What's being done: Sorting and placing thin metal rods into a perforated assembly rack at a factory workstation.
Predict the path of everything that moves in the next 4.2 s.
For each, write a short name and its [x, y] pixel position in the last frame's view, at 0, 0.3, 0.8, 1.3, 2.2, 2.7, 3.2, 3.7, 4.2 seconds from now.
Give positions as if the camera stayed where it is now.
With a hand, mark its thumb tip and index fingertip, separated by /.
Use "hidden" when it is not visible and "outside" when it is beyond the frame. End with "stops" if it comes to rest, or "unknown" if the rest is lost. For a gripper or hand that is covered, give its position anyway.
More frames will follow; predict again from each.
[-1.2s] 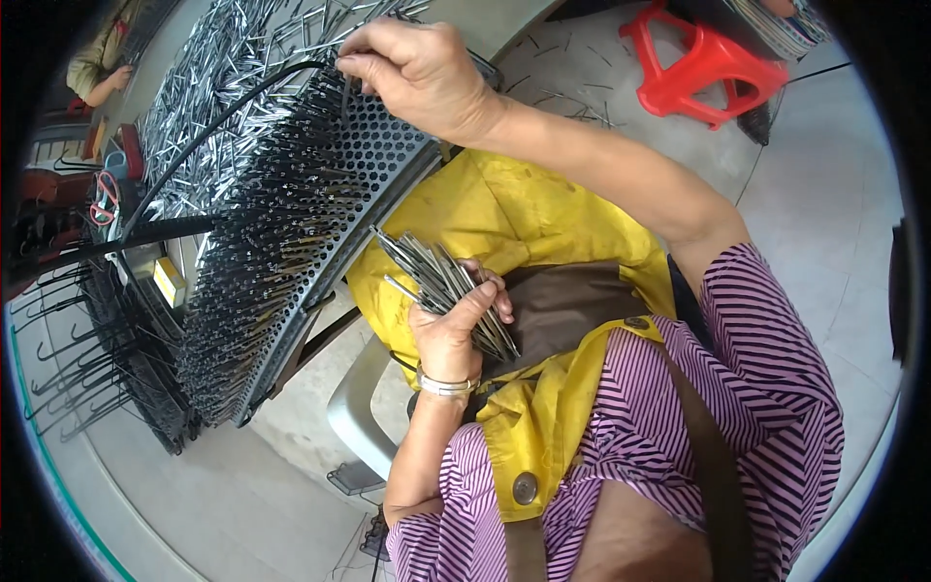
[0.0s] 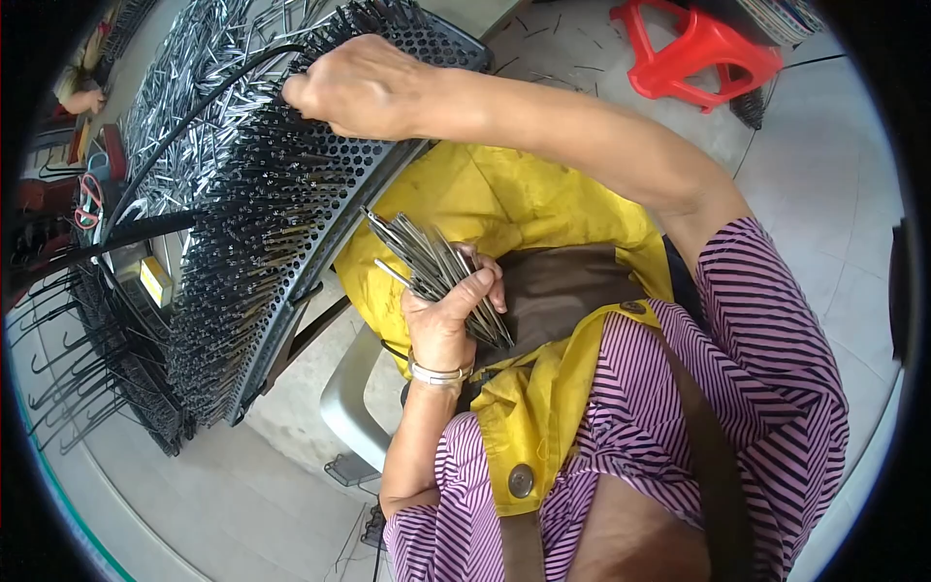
bundle of thin metal rods: [439, 274] [444, 277] [447, 275] [439, 269] [437, 262] [436, 263] [431, 262] [407, 235] [391, 238]
thin metal rod: hidden hidden [426, 190] [463, 110] [407, 1] outside hidden hidden hidden
left hand: [489, 277]/[468, 250] [492, 278]/[471, 246] [498, 278]/[476, 243] [489, 274]/[459, 235] [489, 272]/[465, 237] [488, 271]/[466, 238] [479, 269]/[457, 237] [440, 229]/[432, 216] [431, 232]/[416, 221]
right hand: [318, 110]/[333, 96] [411, 243]/[412, 228] [429, 183]/[424, 183] [473, 71]/[463, 81] [407, 4]/outside outside [419, 47]/[410, 15] [476, 250]/[442, 219] [475, 183]/[438, 179]

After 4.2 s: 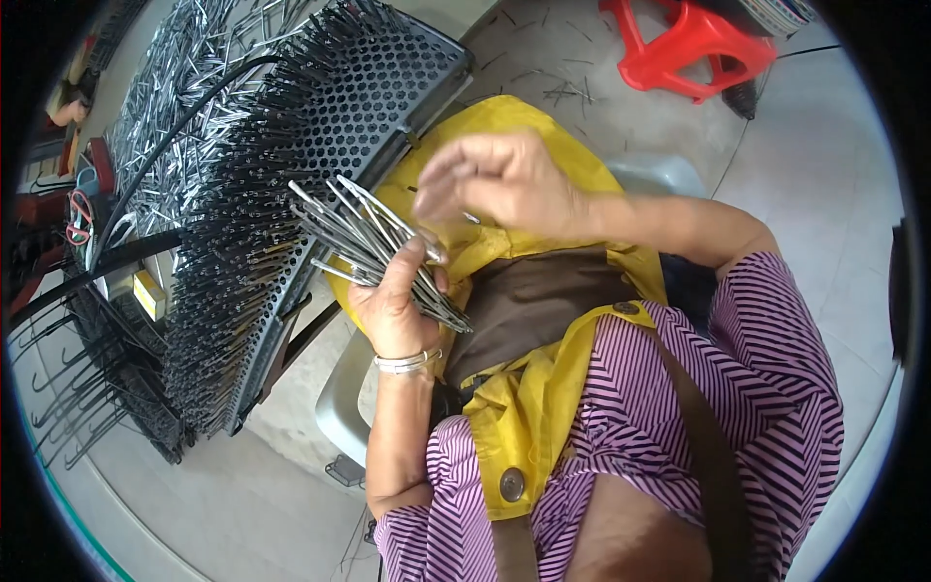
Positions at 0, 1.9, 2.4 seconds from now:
bundle of thin metal rods: [378, 247] [396, 299] [397, 303]
left hand: [418, 240]/[403, 229] [439, 303]/[423, 285] [434, 305]/[422, 287]
right hand: [462, 189]/[424, 186] [305, 103]/[267, 84] [384, 235]/[383, 229]

